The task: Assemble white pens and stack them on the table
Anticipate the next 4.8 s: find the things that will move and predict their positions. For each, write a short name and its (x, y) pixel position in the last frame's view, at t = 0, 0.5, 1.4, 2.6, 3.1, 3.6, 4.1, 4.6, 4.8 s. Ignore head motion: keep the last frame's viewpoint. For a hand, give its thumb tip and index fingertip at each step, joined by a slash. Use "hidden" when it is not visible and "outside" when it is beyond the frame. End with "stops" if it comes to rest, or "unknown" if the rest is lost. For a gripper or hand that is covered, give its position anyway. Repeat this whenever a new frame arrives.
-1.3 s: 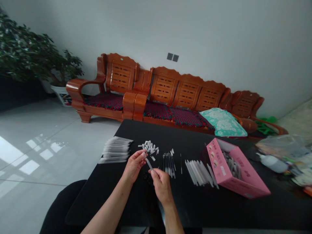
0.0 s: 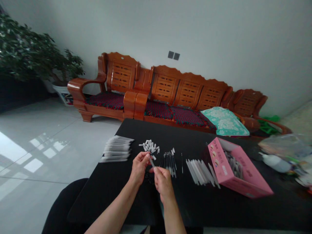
white pen: (153, 164) (150, 162) (115, 159) stops
bunch of white pen barrels: (202, 172) (202, 172) (202, 172) (198, 171) (190, 170) (189, 172) (188, 171) (192, 170) (192, 170)
left hand: (150, 154)/(150, 153) (146, 155)/(146, 154) (107, 147)/(106, 147) (108, 146)/(105, 143) unknown
right hand: (155, 166)/(150, 171) (153, 166)/(149, 170) (161, 168)/(158, 170) (197, 162)/(201, 164) (187, 163)/(194, 162) (187, 163)/(193, 161) (190, 166)/(189, 161) (180, 170)/(181, 173) (178, 169)/(180, 171)

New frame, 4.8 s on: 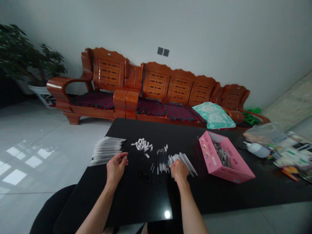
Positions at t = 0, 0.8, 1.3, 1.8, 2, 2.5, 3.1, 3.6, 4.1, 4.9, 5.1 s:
white pen: (172, 164) (168, 169) (165, 167) (171, 156) (171, 155) (171, 155) (157, 159) (158, 161) (161, 163) stops
thin pen refill: (154, 167) (153, 166) (151, 153) (146, 158) (148, 160) (150, 163) (153, 162) hidden hidden hidden hidden
left hand: (127, 156)/(128, 154) (150, 163)/(150, 163) (146, 161)/(146, 163) (138, 168)/(140, 166) (138, 169)/(140, 167) (139, 170)/(141, 169) (144, 165)/(146, 163) (138, 158)/(141, 156) (136, 169)/(139, 166) (137, 171)/(140, 169) (137, 167)/(138, 166)
right hand: (171, 165)/(173, 166) (169, 160)/(169, 165) (167, 160)/(168, 163) (173, 154)/(173, 156) (174, 153)/(174, 154) (173, 153)/(173, 154) (160, 155)/(159, 158) (161, 158)/(160, 160) (165, 160)/(164, 161) stops

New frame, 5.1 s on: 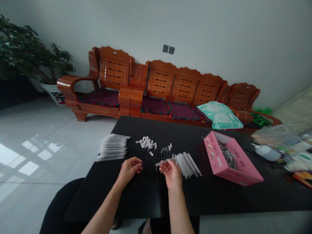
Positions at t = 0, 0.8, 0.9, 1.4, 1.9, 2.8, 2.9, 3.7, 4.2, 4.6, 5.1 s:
white pen: (165, 162) (161, 160) (161, 159) (161, 159) (160, 156) stops
small black pen tip: (141, 165) (147, 164) (147, 164) (148, 163) (148, 159) stops
left hand: (142, 164)/(143, 164) (147, 163)/(147, 164) (148, 163)/(147, 164) (149, 162)/(148, 163) (149, 159)/(148, 160) (150, 160)/(147, 157) (149, 160)/(147, 156) stops
right hand: (168, 160)/(167, 160) (163, 156)/(163, 158) (163, 156)/(163, 158) (163, 155)/(163, 157) (163, 153)/(162, 155) stops

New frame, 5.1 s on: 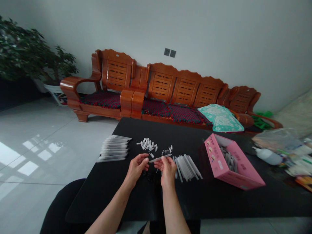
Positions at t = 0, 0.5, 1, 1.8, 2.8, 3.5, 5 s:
white pen: (160, 159) (161, 159) (164, 163) (160, 168) (147, 164) (148, 164) (111, 159)
white pen cap: hidden (152, 155) (152, 155) (152, 155) (143, 155) (145, 156) hidden
left hand: (150, 160)/(149, 156) (148, 160)/(148, 156) (145, 168)/(149, 166) (152, 156)/(156, 156) (142, 153)/(142, 151) (145, 154)/(146, 154) (98, 152)/(97, 152)
right hand: (163, 155)/(162, 157) (163, 156)/(163, 158) (167, 159)/(167, 162) (161, 162)/(160, 165) (150, 166)/(146, 170) (150, 165)/(148, 172) (156, 163)/(152, 166)

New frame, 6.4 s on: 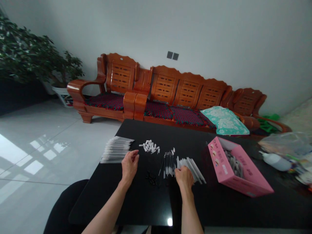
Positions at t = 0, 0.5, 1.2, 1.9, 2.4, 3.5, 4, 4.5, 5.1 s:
white pen barrel: (177, 164) (175, 167) (173, 166) (175, 161) (175, 161) (174, 161) (165, 163) (173, 165) (172, 165)
thin pen refill: (161, 168) (161, 168) (155, 154) (154, 164) (157, 164) (161, 163) hidden hidden hidden
left hand: (139, 155)/(140, 151) (157, 161)/(159, 159) (152, 159)/(153, 158) (147, 166)/(149, 166) (149, 167)/(150, 167) (152, 164)/(154, 164) (150, 155)/(156, 149) (146, 169)/(150, 167) (150, 167)/(151, 165)
right hand: (178, 169)/(178, 172) (175, 167)/(174, 171) (171, 167)/(172, 165) (173, 160)/(174, 161) (173, 160)/(172, 161) (171, 160)/(172, 162) (162, 162)/(162, 163) (173, 164)/(172, 164) (171, 164)/(170, 164)

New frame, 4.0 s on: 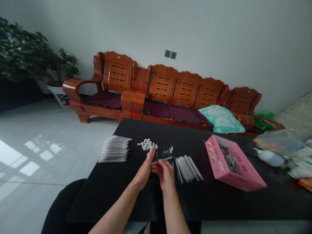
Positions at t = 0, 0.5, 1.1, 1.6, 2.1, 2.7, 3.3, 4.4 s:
white pen barrel: (162, 161) (171, 163) (169, 163) (166, 159) stops
small black pen tip: hidden (147, 167) (148, 164) (151, 163) stops
left hand: (148, 153)/(154, 147) (144, 167)/(148, 166) (148, 165)/(149, 163) (150, 164)/(150, 163) (152, 164)/(151, 163) (153, 163)/(152, 163) (152, 161)/(151, 167) (152, 162)/(152, 163)
right hand: (159, 160)/(160, 161) (171, 162)/(170, 162) (168, 162)/(168, 162) (164, 158)/(164, 159) (162, 158)/(162, 159) stops

